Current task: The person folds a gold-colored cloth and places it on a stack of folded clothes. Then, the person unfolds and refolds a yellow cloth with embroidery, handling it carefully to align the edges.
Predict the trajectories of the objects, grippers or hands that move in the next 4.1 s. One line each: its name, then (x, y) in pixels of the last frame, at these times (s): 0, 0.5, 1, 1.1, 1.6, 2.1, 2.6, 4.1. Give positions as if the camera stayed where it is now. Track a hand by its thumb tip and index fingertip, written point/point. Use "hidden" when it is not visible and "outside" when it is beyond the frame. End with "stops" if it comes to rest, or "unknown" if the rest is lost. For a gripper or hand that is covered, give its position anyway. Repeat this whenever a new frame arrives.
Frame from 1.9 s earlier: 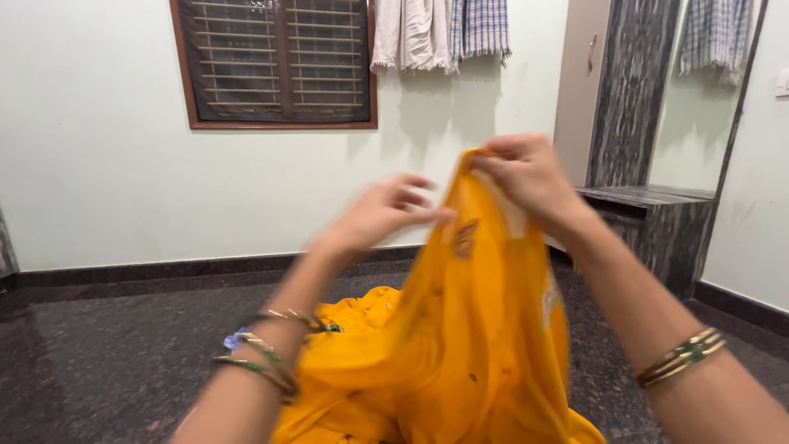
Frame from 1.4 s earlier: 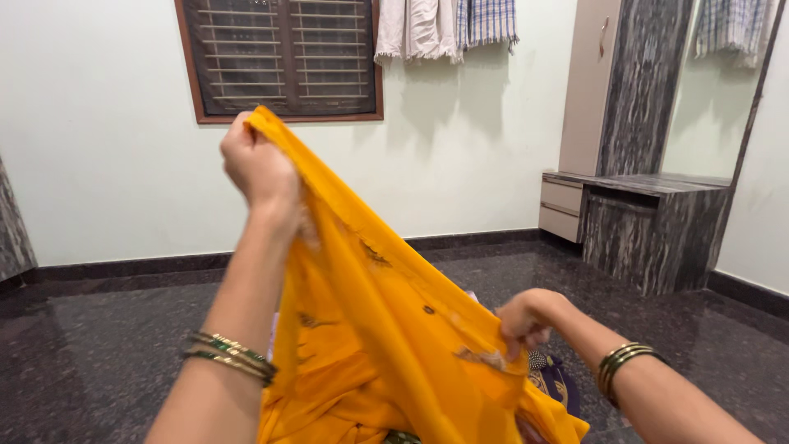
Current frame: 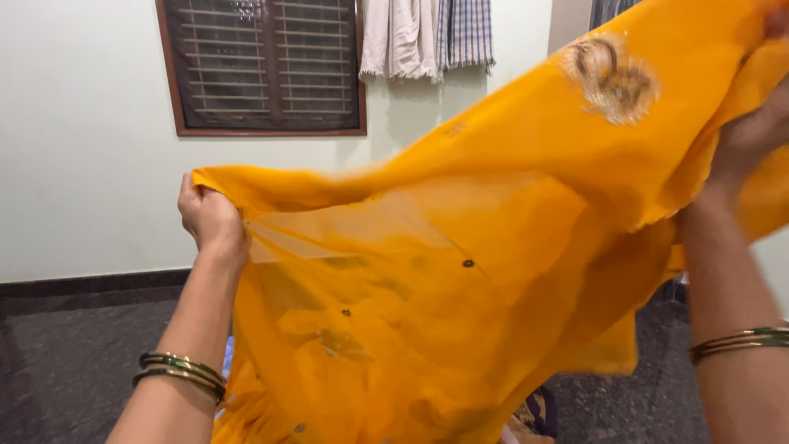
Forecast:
yellow embroidered cloth: (456, 277) (462, 292) (426, 354) (422, 349) (346, 340) (451, 272) (435, 349) (363, 354)
left hand: (207, 181)/(221, 178) (181, 200)/(191, 194) (417, 214)/(412, 199) (395, 185)/(406, 177) (84, 146)/(114, 124) (164, 169)/(176, 157) (285, 171)/(299, 180) (334, 178)/(341, 190)
right hand: (667, 76)/(663, 58) (612, 141)/(606, 137) (429, 191)/(427, 193) (430, 195)/(425, 188) (564, 277)/(564, 284) (648, 126)/(641, 116) (569, 167)/(555, 147) (391, 244)/(386, 245)

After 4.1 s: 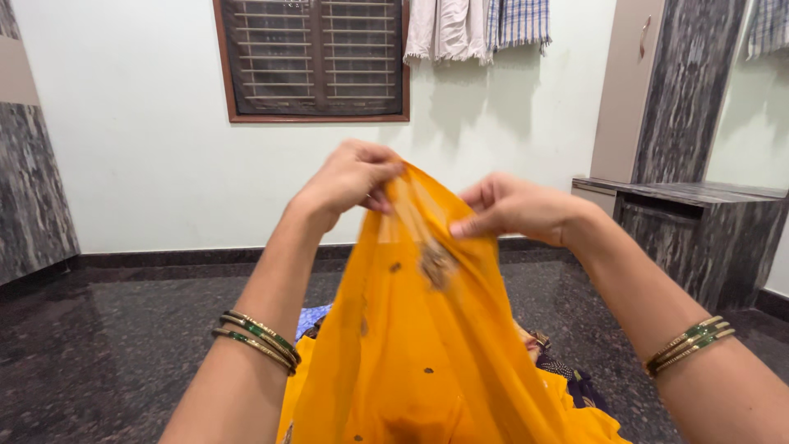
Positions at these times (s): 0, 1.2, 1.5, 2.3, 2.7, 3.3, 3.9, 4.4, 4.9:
yellow embroidered cloth: (425, 339) (451, 335) (435, 312) (472, 300) (452, 346) (434, 325) (442, 320) (474, 350) (424, 338)
left hand: (399, 163)/(406, 175) (455, 194)/(459, 201) (401, 118)/(409, 134) (312, 178)/(305, 174) (458, 202)/(465, 209) (310, 154)/(320, 160) (244, 184)/(250, 184) (454, 224)/(453, 210) (339, 169)/(340, 175)
right hand: (457, 231)/(450, 231) (451, 168)/(447, 177) (495, 212)/(498, 209) (562, 105)/(549, 107) (444, 187)/(445, 188) (563, 230)/(554, 240) (546, 148)/(536, 138) (464, 202)/(470, 206) (547, 252)/(546, 250)

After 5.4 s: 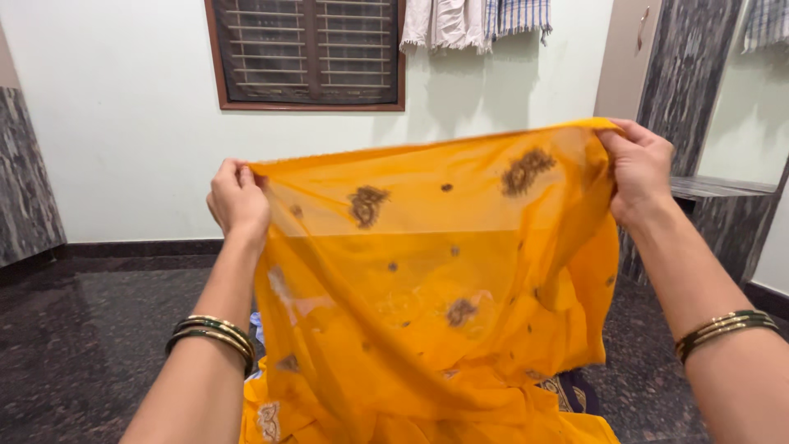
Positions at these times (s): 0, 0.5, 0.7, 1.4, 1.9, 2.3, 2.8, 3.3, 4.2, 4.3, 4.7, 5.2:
yellow embroidered cloth: (432, 290) (446, 336) (444, 337) (410, 328) (415, 330) (413, 333) (446, 310) (437, 348) (436, 326) (436, 319) (463, 322) (436, 334)
left hand: (260, 170)/(258, 172) (429, 202)/(430, 198) (400, 180)/(400, 177) (303, 213)/(303, 212) (309, 237)/(308, 241) (329, 251)/(328, 258) (344, 279)/(343, 282) (368, 218)/(369, 231) (361, 237)/(369, 231) (345, 241)/(356, 237) (359, 219)/(356, 226) (441, 196)/(434, 197)
right hand: (594, 138)/(584, 133) (445, 196)/(446, 196) (489, 201)/(483, 192) (510, 184)/(507, 194) (511, 178)/(504, 184) (535, 157)/(524, 162) (574, 85)/(559, 93) (515, 187)/(519, 195) (456, 164)/(455, 181) (483, 140)/(483, 156) (584, 140)/(578, 149) (439, 202)/(441, 209)

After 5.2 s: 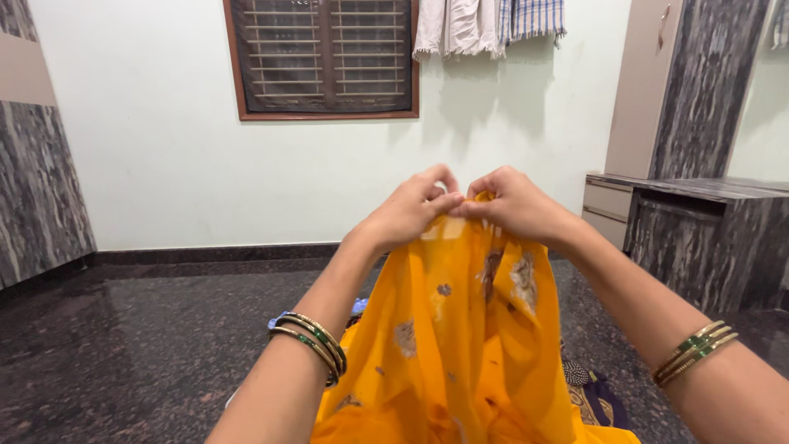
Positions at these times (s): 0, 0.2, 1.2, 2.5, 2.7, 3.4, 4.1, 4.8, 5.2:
yellow embroidered cloth: (456, 339) (459, 322) (470, 326) (463, 323) (456, 311) (473, 310) (485, 292) (450, 272) (466, 277)
left hand: (460, 201)/(453, 203) (431, 232)/(425, 219) (430, 222)/(431, 210) (460, 182)/(453, 182) (442, 208)/(439, 210) (400, 183)/(408, 193) (435, 188)/(431, 173) (290, 113)/(298, 121) (313, 136)/(314, 142)
right hand: (457, 207)/(460, 214) (493, 158)/(497, 173) (470, 142)/(480, 167) (458, 183)/(462, 195) (490, 164)/(493, 178) (554, 162)/(555, 164) (516, 125)/(516, 138) (557, 121)/(550, 136) (613, 97)/(609, 119)

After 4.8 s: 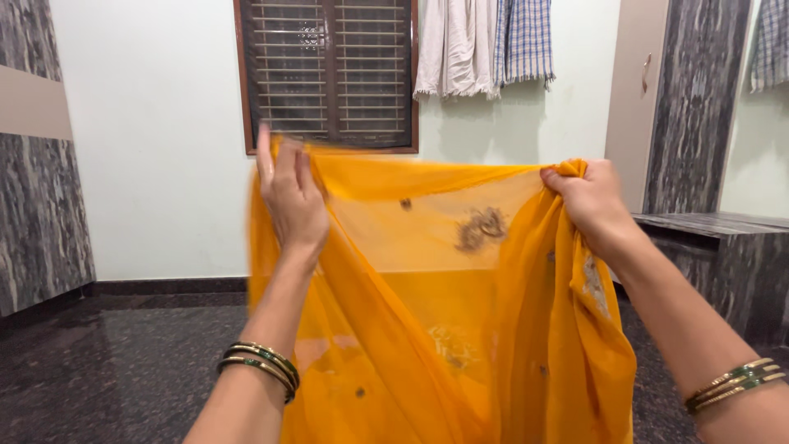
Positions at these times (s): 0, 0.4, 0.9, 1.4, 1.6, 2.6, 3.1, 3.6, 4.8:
yellow embroidered cloth: (450, 308) (465, 313) (481, 341) (481, 327) (487, 322) (472, 343) (486, 327) stops
left hand: (303, 160)/(310, 167) (322, 180)/(323, 185) (430, 221)/(426, 226) (411, 234)/(409, 226) (377, 246)/(381, 245) (439, 204)/(442, 209) (412, 231)/(413, 219) (350, 231)/(338, 235) (443, 193)/(447, 199)
right hand: (546, 168)/(540, 181) (595, 147)/(593, 166) (529, 204)/(530, 188) (485, 189)/(481, 193) (512, 162)/(508, 165) (467, 224)/(463, 214) (499, 180)/(496, 190) (581, 161)/(579, 170) (495, 203)/(496, 183)

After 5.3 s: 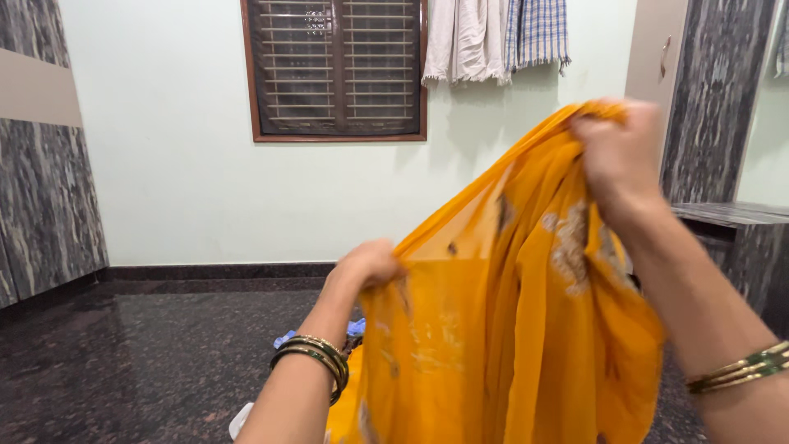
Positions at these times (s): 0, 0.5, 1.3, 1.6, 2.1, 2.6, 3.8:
yellow embroidered cloth: (505, 302) (456, 297) (510, 323) (515, 337) (519, 330) (531, 342) (478, 342)
left hand: (407, 267)/(396, 268) (269, 127)/(286, 117) (331, 191)/(332, 212) (431, 222)/(428, 235) (442, 275)/(451, 272) (420, 290)/(425, 286) (375, 239)/(376, 238)
right hand: (575, 120)/(559, 123) (555, 157)/(544, 162) (599, 129)/(601, 144) (497, 178)/(513, 198) (501, 171)/(517, 191) (573, 183)/(580, 190) (519, 200)/(523, 212)

